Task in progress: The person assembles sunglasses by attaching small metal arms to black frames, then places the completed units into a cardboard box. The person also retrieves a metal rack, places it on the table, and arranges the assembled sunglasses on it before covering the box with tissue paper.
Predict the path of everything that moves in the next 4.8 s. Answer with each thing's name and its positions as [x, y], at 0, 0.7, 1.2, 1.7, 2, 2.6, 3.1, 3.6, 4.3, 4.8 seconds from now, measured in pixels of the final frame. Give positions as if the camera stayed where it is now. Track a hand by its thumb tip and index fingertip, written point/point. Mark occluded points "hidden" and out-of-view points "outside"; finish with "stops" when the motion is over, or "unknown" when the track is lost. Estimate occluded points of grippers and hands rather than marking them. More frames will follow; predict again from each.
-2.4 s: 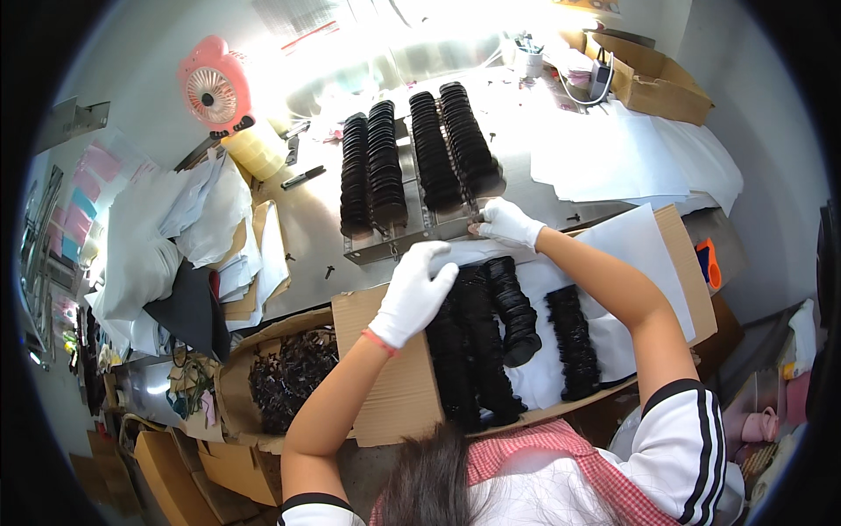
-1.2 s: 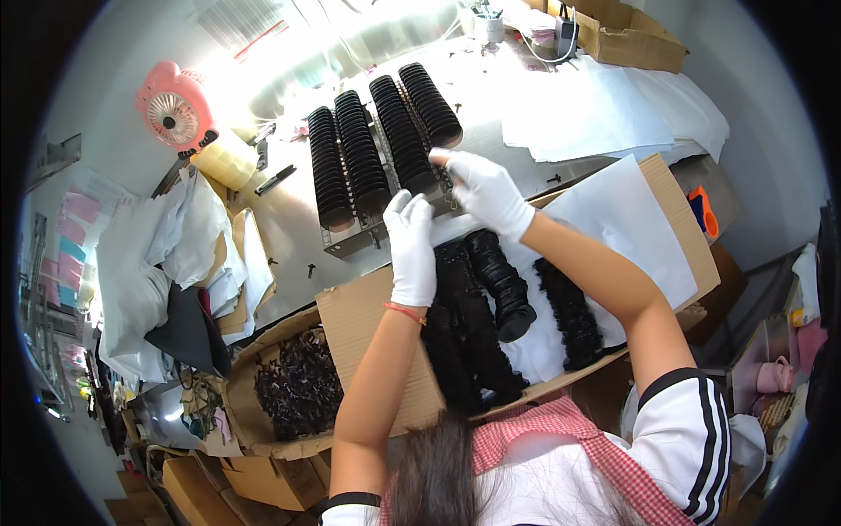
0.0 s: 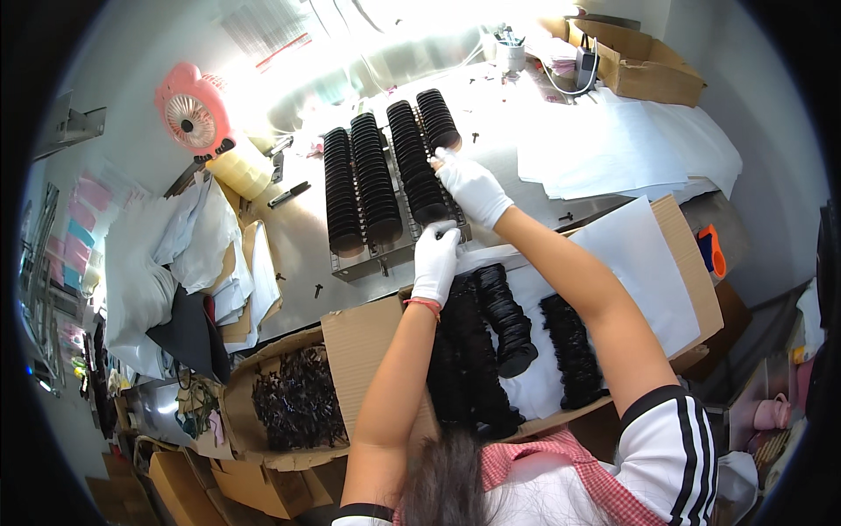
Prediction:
stack of dark lenses: [439, 122] [444, 133] [437, 150] [457, 236] [439, 237] [434, 232] [425, 235] [402, 197] [361, 260] [358, 291]
few dark lenses: hidden hidden hidden hidden hidden hidden hidden [359, 201] [294, 287] [304, 288]
left hand: [452, 228]/[456, 223] [449, 229]/[449, 223] [452, 226]/[459, 224] [439, 203]/[449, 203] [419, 212]/[436, 207] [417, 225]/[431, 217] [421, 220]/[427, 218] [387, 204]/[372, 199] [305, 297]/[292, 292] [351, 258]/[369, 244]
right hand: [450, 172]/[440, 154] [443, 147]/[449, 128] [442, 156]/[429, 138] [461, 146]/[448, 125] [442, 223]/[430, 196] [435, 139]/[427, 115] [434, 126]/[429, 115] [416, 203]/[404, 185] [378, 247]/[360, 238] [373, 298]/[361, 265]

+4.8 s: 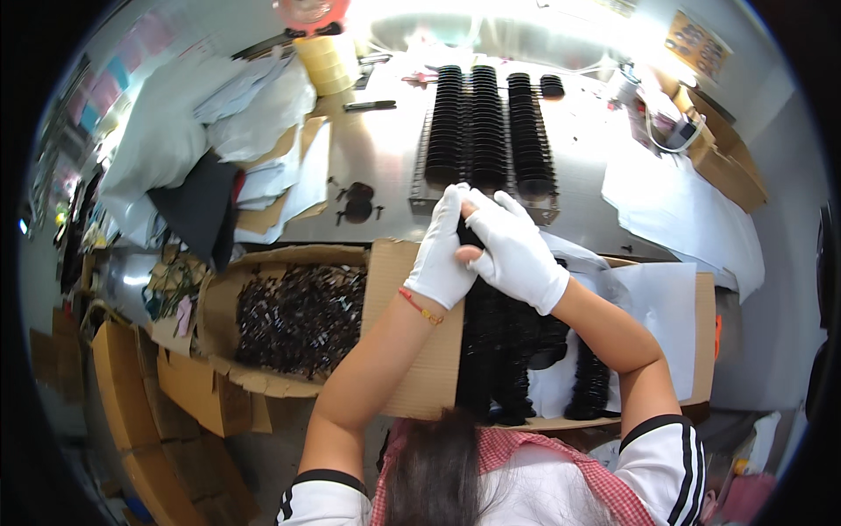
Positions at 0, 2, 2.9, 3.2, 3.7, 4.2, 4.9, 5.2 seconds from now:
stack of dark lenses: [469, 226] [595, 263] [591, 300] stops
stack of dark lenses: [486, 126] [486, 126] [486, 126] [486, 126] [492, 161] [503, 154] [492, 129] [488, 127]
left hand: [446, 191]/[464, 187] [601, 261]/[597, 250] [413, 198]/[394, 186] [425, 189]/[418, 175] [434, 192]/[425, 178] [430, 188]/[414, 173] [467, 199]/[464, 191] [471, 202]/[473, 194]
right hand: [462, 240]/[462, 202] [587, 285]/[595, 247] [529, 253]/[534, 211] [480, 181]/[504, 147] [485, 181]/[484, 142] [500, 158]/[491, 132] [484, 141]/[490, 114] [483, 146]/[483, 113]

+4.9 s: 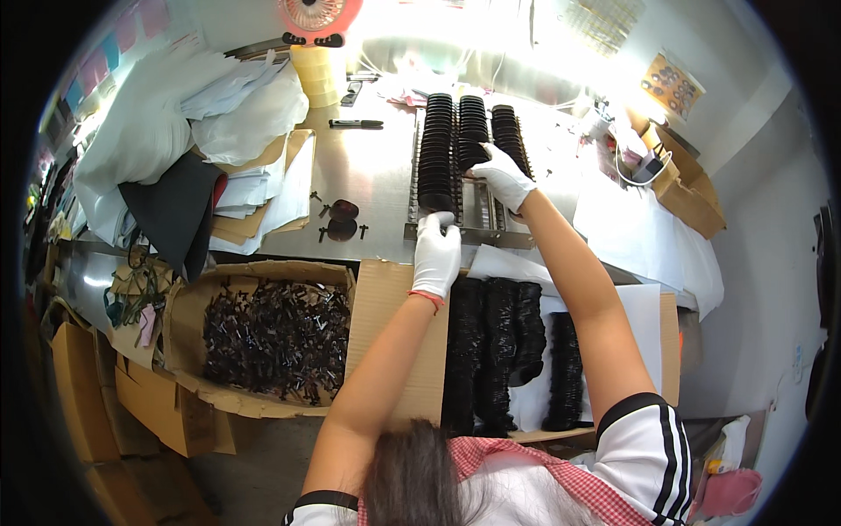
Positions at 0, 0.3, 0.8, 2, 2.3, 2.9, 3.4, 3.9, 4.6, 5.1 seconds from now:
stack of dark lenses: [476, 158] [472, 156] [478, 150] [491, 235] [485, 225] [487, 240] [497, 245] [482, 230] [564, 282] [565, 302]
left hand: [450, 224]/[447, 216] [454, 227]/[455, 220] [452, 212]/[452, 205] [502, 238]/[495, 233] [488, 206]/[489, 203] [486, 223]/[484, 211] [510, 247]/[493, 230] [501, 229]/[493, 215] [560, 281]/[557, 260] [439, 221]/[441, 196]
right hand: [468, 169]/[474, 144] [465, 173]/[468, 142] [475, 163]/[468, 139] [460, 149]/[455, 125] [487, 131]/[474, 111] [459, 119]/[468, 100] [454, 125]/[456, 102] [466, 108]/[464, 94] [564, 295]/[565, 267] [559, 313]/[560, 289]

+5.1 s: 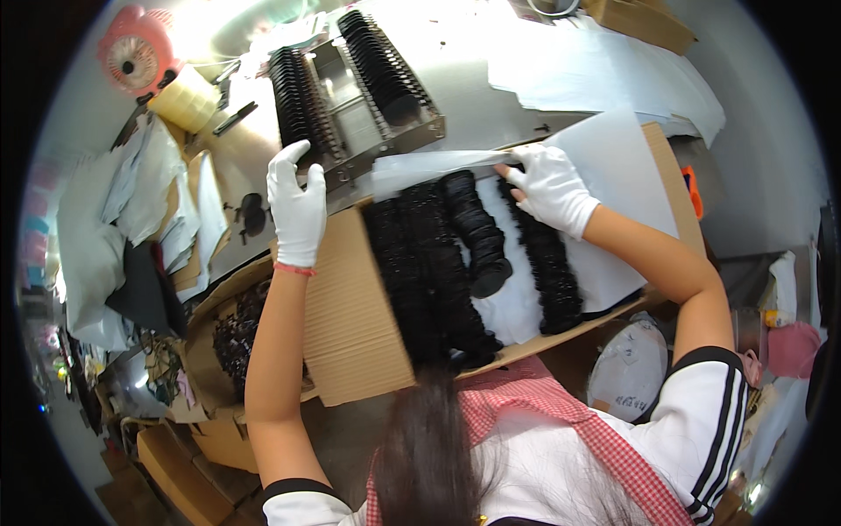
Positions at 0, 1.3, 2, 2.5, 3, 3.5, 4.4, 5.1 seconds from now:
stack of dark lenses: [292, 99] [292, 99] [362, 161] [364, 160] [371, 129] [352, 146] [367, 137] [359, 161]
left hand: [319, 166]/[305, 143] [322, 151]/[314, 150] [293, 128]/[269, 97] [302, 133]/[288, 106] [281, 116]/[275, 104] [337, 159]/[339, 164] [296, 68]/[282, 59] [285, 87]/[272, 49]
right hand: [515, 192]/[503, 165] [366, 174]/[354, 157] [355, 173]/[338, 142] [363, 172]/[335, 150] [359, 141]/[346, 109] [344, 168]/[331, 121] [355, 151]/[346, 128] [358, 174]/[338, 143]

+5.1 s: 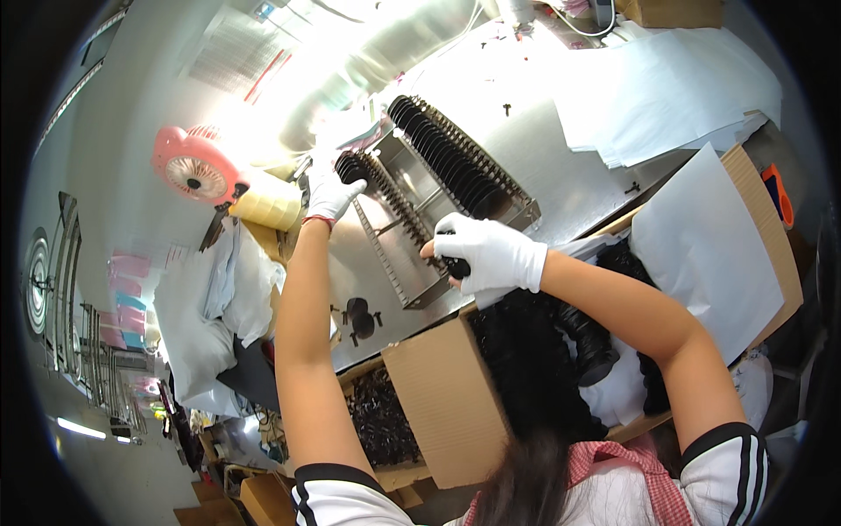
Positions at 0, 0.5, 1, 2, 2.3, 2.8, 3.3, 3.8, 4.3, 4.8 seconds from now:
stack of dark lenses: [455, 264] [458, 267] [458, 244] [621, 430] [614, 379] [608, 373] [590, 371] [600, 384] stops
stack of dark lenses: [444, 158] [444, 158] [444, 158] [444, 158] [444, 158] [444, 158] [444, 158] [444, 158] [459, 190] [480, 221]
left hand: [363, 185]/[336, 148] [360, 169]/[347, 161] [405, 227]/[400, 218] [621, 449]/[627, 398] [595, 410]/[591, 345] [598, 383]/[592, 330] [551, 328]/[529, 257] [493, 191]/[449, 176] [465, 192]/[449, 182] [444, 199]/[440, 185]
right hand: [456, 282]/[429, 255] [463, 283]/[426, 258] [442, 281]/[429, 218] [627, 443]/[618, 421] [623, 387]/[622, 366] [614, 374]/[611, 352] [596, 396]/[587, 344] [476, 303]/[458, 255] [478, 289]/[473, 244] [475, 246]/[465, 209]

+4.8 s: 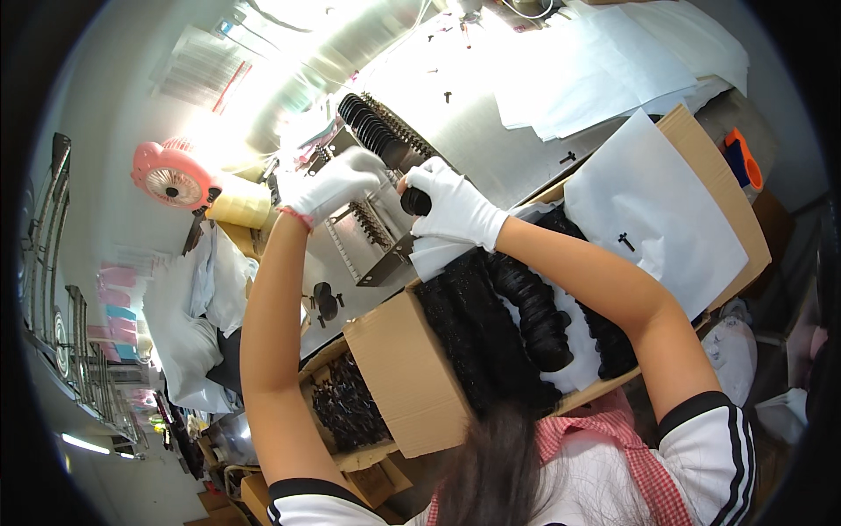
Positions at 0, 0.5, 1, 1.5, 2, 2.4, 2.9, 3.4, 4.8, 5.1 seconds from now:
stack of dark lenses: [415, 201] [405, 214] [414, 176] [395, 181] [400, 167] [397, 177] [389, 183] [388, 180] [564, 369] [558, 370]
left hand: [383, 184]/[382, 173] [408, 145]/[381, 137] [379, 158]/[372, 156] [369, 143]/[356, 135] [384, 141]/[370, 138] [379, 188]/[386, 188] [367, 113]/[348, 86] [348, 110]/[344, 101] [556, 383]/[554, 351] [373, 299]/[355, 287]
right hand: [415, 224]/[402, 191] [410, 228]/[400, 203] [399, 197]/[407, 160] [394, 198]/[384, 166] [392, 179]/[396, 146] [391, 201]/[386, 162] [393, 191]/[383, 175] [391, 189]/[376, 165] [584, 373]/[579, 346] [584, 368]/[564, 345]

